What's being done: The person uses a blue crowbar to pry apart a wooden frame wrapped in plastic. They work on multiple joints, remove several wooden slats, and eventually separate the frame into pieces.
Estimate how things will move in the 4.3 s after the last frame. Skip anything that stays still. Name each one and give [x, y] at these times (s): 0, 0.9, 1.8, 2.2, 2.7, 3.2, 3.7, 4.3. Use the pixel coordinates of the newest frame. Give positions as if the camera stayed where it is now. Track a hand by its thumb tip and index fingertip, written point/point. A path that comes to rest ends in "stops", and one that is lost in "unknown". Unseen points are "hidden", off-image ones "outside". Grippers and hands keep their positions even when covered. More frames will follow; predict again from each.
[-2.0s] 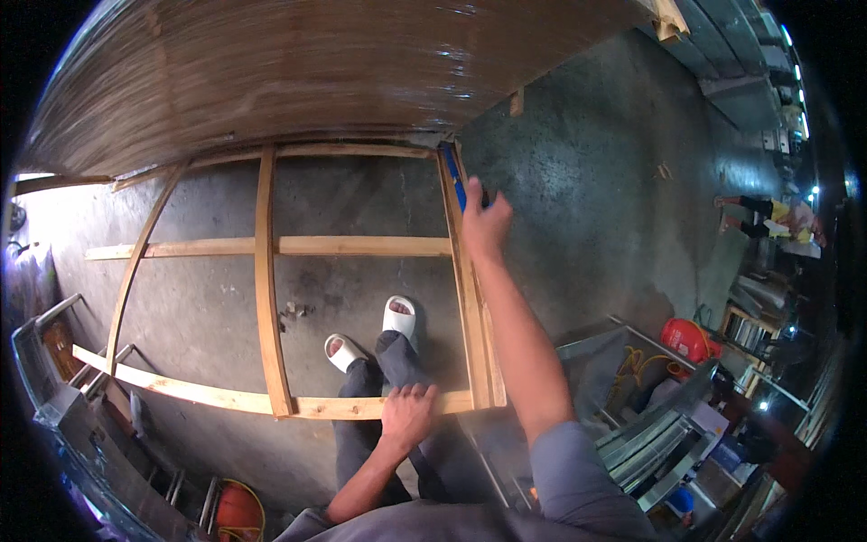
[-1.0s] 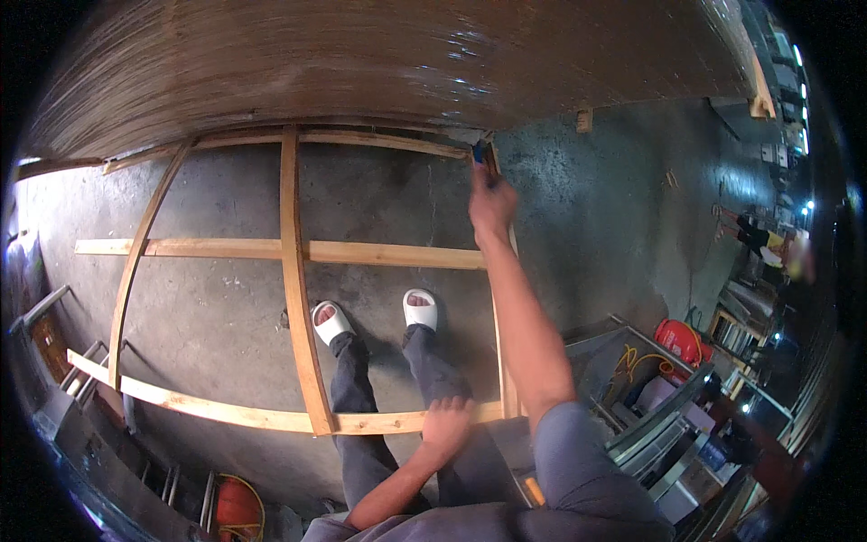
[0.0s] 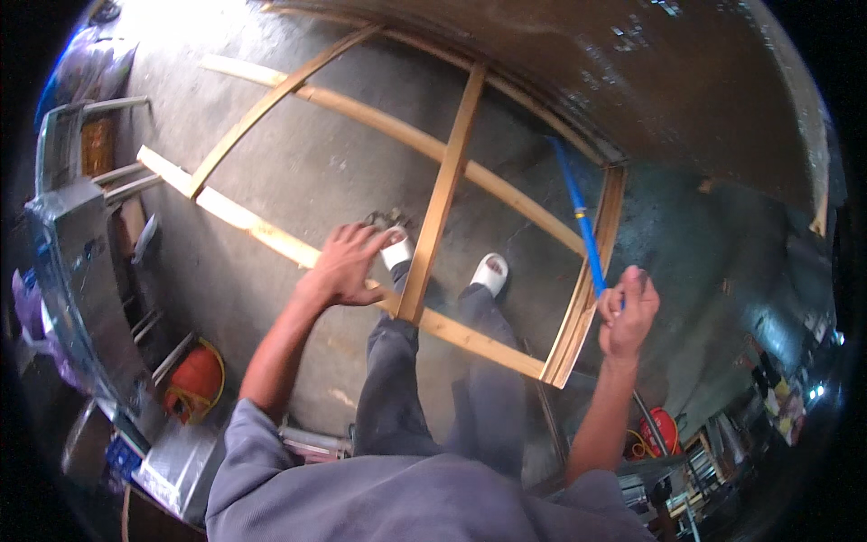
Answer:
blue crowbar: [581, 214] [475, 97] [490, 62] [473, 89] [452, 85] [472, 69] [472, 37] [490, 118]
wooden slat frame: [420, 141] [395, 126] stops
left hand: [383, 293]/[393, 234] [364, 289]/[364, 282] [369, 293]/[369, 286] stops
right hand: [635, 266]/[630, 287] [523, 93]/[515, 118] [528, 24]/[534, 43] [517, 92]/[512, 118] [476, 89]/[468, 108] [512, 43]/[512, 62] outside [519, 144]/[524, 150]

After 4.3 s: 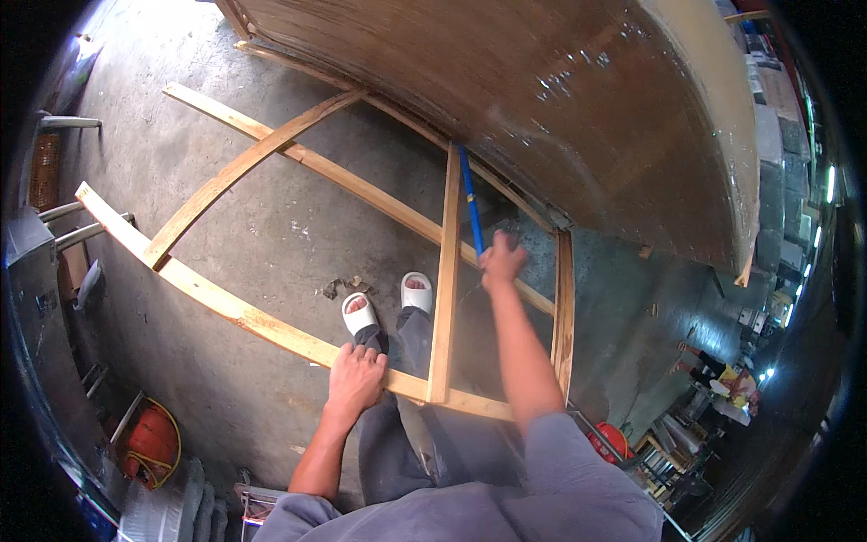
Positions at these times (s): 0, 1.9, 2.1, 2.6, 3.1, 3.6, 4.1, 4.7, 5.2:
blue crowbar: [471, 199] [488, 353] [500, 446] outside [453, 350] [327, 99] [353, 99] [360, 72] [330, 78]
wooden slat frame: [386, 205] [392, 217] [397, 214] [401, 210] [385, 206] [332, 162] [338, 169] [341, 175] [305, 182]
left hand: [378, 373]/[375, 368] [276, 327]/[291, 294] [257, 291]/[260, 265] [265, 246]/[255, 234] [256, 299]/[256, 284] [265, 307]/[267, 302] [266, 312]/[267, 307] [267, 314]/[268, 310] [261, 317]/[261, 313]
right hand: [497, 226]/[500, 231] [476, 379]/[482, 373] [491, 459]/[492, 461] outside [439, 417]/[456, 408] [352, 149]/[360, 150] [369, 126]/[379, 127] [394, 74]/[400, 69] [346, 99]/[357, 98]

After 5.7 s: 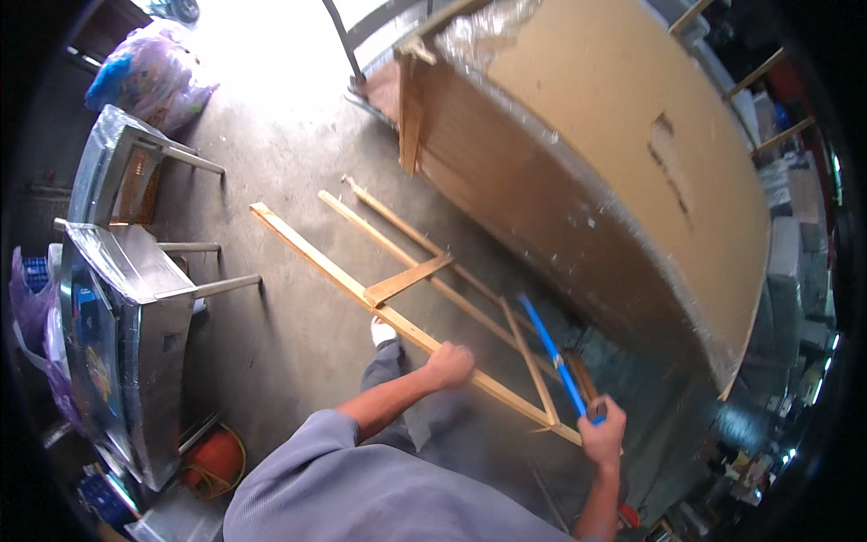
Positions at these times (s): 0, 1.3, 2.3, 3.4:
blue crowbar: [558, 360] outside outside [631, 535]
wooden slat frame: [465, 306] [361, 309] [571, 493] [671, 476]
left hand: [461, 372]/[457, 370] [300, 268]/[297, 234] [617, 462]/[613, 453] [686, 468]/[687, 452]
right hand: [587, 414]/[594, 415] outside outside [627, 540]/[622, 541]

